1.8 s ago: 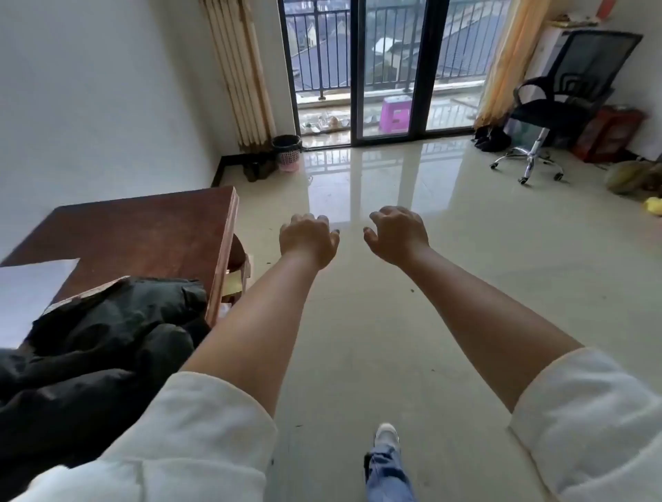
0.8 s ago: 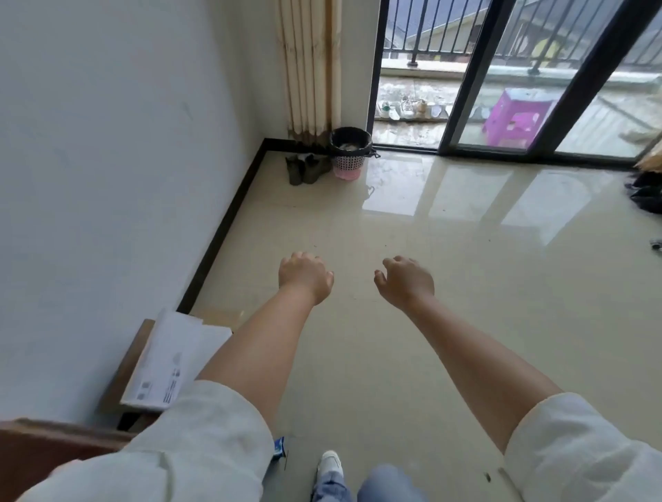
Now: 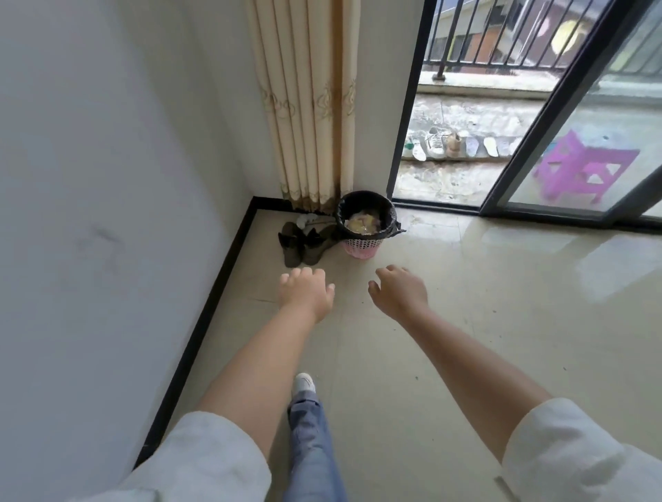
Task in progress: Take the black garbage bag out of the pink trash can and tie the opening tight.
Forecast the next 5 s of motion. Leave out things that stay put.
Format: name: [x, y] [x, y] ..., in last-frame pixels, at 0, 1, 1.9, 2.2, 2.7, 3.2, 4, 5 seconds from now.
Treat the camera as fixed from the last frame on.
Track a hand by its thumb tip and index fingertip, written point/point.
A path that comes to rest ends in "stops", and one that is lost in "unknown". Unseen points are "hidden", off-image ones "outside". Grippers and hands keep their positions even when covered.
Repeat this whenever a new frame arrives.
left hand: [329, 283]/[316, 279] [346, 206]/[338, 210] [360, 225]/[356, 225] [358, 234]/[357, 232] [356, 217]/[354, 219] [353, 219]/[349, 218] [341, 207]/[343, 204] [351, 206]/[345, 207]
right hand: [373, 279]/[381, 278] [369, 216]/[373, 219] [371, 229]/[371, 230] [369, 219]/[371, 220] [374, 222]/[375, 222] [365, 223]/[368, 216] [398, 220]/[394, 221] [387, 208]/[389, 209]

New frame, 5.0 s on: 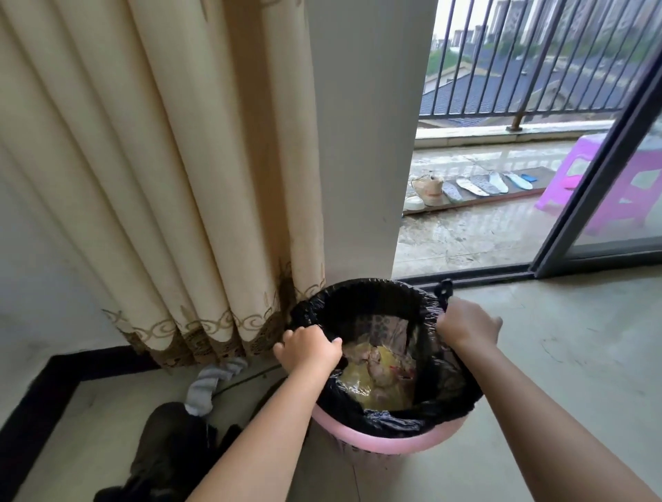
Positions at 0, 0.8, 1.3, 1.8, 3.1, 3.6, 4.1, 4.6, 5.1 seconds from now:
black garbage bag with food scraps: [383, 357] [377, 353] [442, 240] outside outside outside outside outside outside
left hand: [336, 332]/[316, 336] [337, 205]/[344, 225] outside outside outside [611, 497]/outside [628, 483]/outside outside outside
right hand: [446, 314]/[448, 314] [439, 215]/[434, 227] outside unknown

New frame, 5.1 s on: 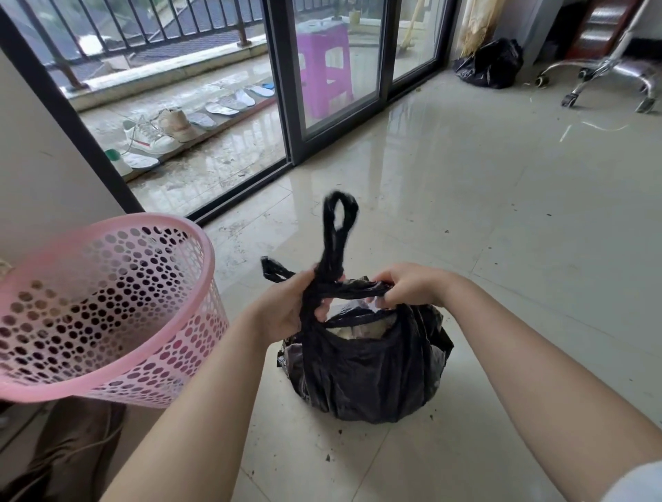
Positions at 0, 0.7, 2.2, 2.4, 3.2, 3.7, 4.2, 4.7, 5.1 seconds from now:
black garbage bag with food scraps: [364, 357] [367, 354] [375, 356] [380, 356] [386, 355] [394, 363] [363, 385] [353, 391] [361, 386]
left hand: [321, 265]/[345, 286] [318, 270]/[319, 269] [287, 271]/[287, 303] [288, 289]/[280, 326] [318, 300]/[333, 300] [308, 293]/[311, 310] [358, 295]/[367, 309] [359, 332]/[327, 335] [347, 303]/[341, 326]
right hand: [372, 307]/[369, 310] [360, 261]/[360, 278] [450, 236]/[461, 254] [466, 247]/[470, 266] [428, 269]/[417, 278] [422, 272]/[419, 292] [413, 289]/[411, 302] [418, 289]/[414, 291] [402, 293]/[396, 252]

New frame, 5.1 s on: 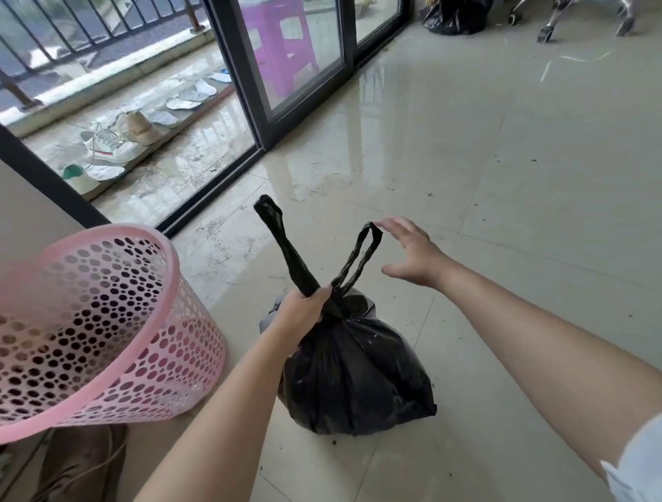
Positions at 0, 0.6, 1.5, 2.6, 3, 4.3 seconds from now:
black garbage bag with food scraps: [352, 367] [354, 355] [336, 343] [364, 366] [374, 359] [360, 377]
left hand: [327, 285]/[323, 310] [322, 297]/[337, 302] [318, 322]/[293, 316] [304, 307]/[304, 295] [311, 308]/[321, 297] [330, 327]/[324, 321]
right hand: [383, 266]/[371, 223] [357, 275]/[369, 283] [366, 302]/[389, 317] [341, 304]/[342, 311] [347, 300]/[342, 302] [350, 306]/[331, 305]

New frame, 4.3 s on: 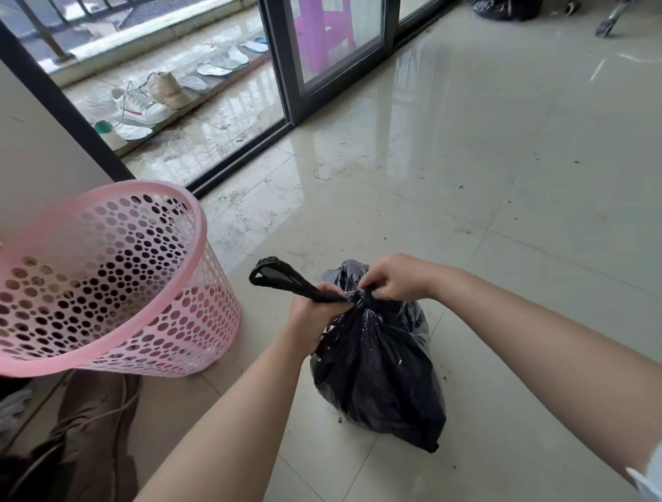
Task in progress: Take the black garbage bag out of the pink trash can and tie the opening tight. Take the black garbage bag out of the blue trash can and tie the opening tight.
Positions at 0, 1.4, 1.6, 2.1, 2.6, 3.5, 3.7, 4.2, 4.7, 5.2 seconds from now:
black garbage bag with food scraps: [376, 360] [377, 362] [376, 360] [368, 356] [564, 282] hidden hidden outside outside outside
left hand: [350, 308]/[346, 300] [319, 321]/[318, 293] [318, 301]/[306, 305] [299, 236]/[299, 255] unknown
right hand: [373, 289]/[353, 286] [374, 326]/[372, 306] [356, 343]/[365, 318] [413, 275]/[421, 270] unknown

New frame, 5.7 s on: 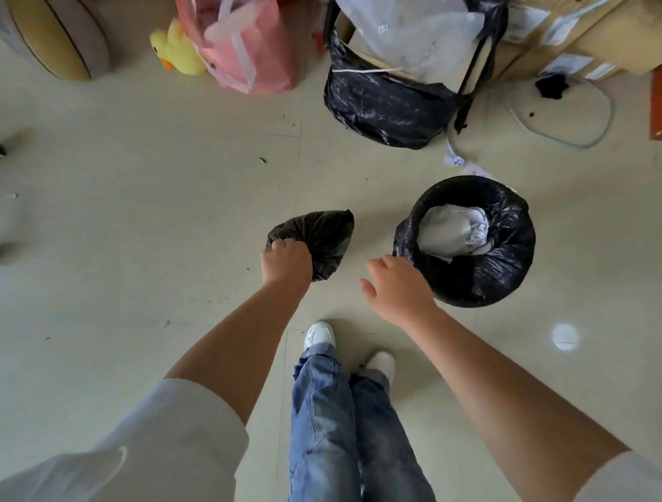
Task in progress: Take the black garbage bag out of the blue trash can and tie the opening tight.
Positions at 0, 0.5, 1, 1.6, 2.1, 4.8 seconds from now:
black garbage bag with white paper: [464, 241] [464, 241] [464, 241] [461, 241] [462, 242] [452, 230]
left hand: [296, 254]/[293, 249] [373, 260]/[368, 248] [518, 313]/[497, 304] [472, 305]/[450, 298] [467, 299]/[462, 298] [422, 237]/[413, 224]
right hand: [363, 274]/[372, 269] [429, 260]/[434, 254] [555, 307]/[553, 299] [484, 302]/[480, 289] [489, 286]/[486, 285] [562, 186]/[544, 185]

